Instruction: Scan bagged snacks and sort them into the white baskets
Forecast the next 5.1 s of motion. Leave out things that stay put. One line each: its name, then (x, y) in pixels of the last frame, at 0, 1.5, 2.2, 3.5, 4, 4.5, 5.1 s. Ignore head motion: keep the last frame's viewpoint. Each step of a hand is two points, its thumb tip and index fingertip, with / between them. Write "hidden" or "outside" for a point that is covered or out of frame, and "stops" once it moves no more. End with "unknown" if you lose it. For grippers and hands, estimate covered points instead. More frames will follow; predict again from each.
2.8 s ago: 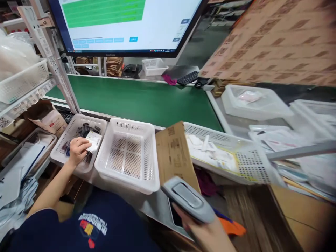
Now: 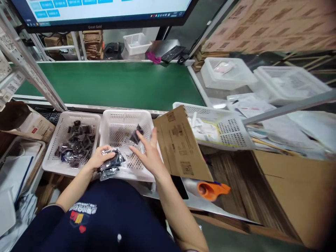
bunch of black bagged snacks: (111, 163) (112, 160) (100, 153) (122, 134) stops
bunch of dark brown bagged snacks: hidden hidden hidden (81, 147) (78, 144) (86, 155) (99, 171)
left hand: (117, 155)/(112, 155) (112, 154)/(111, 142) (98, 134)/(105, 139) (83, 150)/(81, 147) (71, 140)/(68, 143) unknown
right hand: (129, 147)/(134, 134) (119, 157)/(121, 159) (104, 166)/(100, 148) (124, 160)/(123, 151) (92, 154)/(95, 140) (96, 154)/(95, 133) (122, 150)/(128, 140)

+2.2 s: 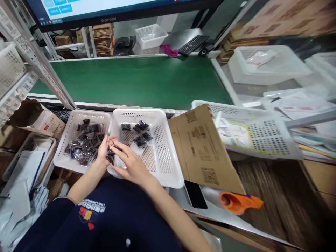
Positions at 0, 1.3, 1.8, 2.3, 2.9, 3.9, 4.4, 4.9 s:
bunch of black bagged snacks: (111, 153) (135, 133) stops
bunch of dark brown bagged snacks: hidden (90, 145) (88, 142) (96, 153) (108, 170) (142, 139) stops
bunch of dark brown bagged snacks: hidden hidden hidden hidden hidden (91, 129) (83, 129) (116, 161)
left hand: (108, 133)/(115, 138) (92, 148)/(90, 145) (80, 138)/(78, 141) unknown
right hand: (114, 165)/(110, 147) (135, 160)/(134, 151) (102, 152)/(104, 139) (106, 153)/(105, 132) (133, 150)/(140, 139) (139, 152)/(150, 137) (141, 152)/(144, 141) (117, 155)/(117, 146)

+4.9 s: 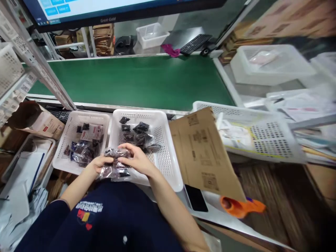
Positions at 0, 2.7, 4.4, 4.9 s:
bunch of dark brown bagged snacks: (116, 164) (113, 151) (122, 162) (133, 161)
right hand: (117, 158)/(117, 148) (115, 162)/(117, 143) (131, 162)/(136, 158) (138, 158)/(142, 142)

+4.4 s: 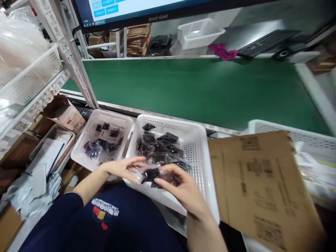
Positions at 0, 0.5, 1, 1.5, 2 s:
bunch of dark brown bagged snacks: (150, 174) (164, 177) (164, 177) (164, 177) hidden
bunch of blue bagged snacks: (93, 148) (93, 152) (98, 154) (107, 156) (124, 161)
right hand: (153, 175)/(159, 171) (161, 172)/(169, 156) (159, 176)/(160, 162) (130, 174)/(135, 150) (153, 165)/(165, 146)

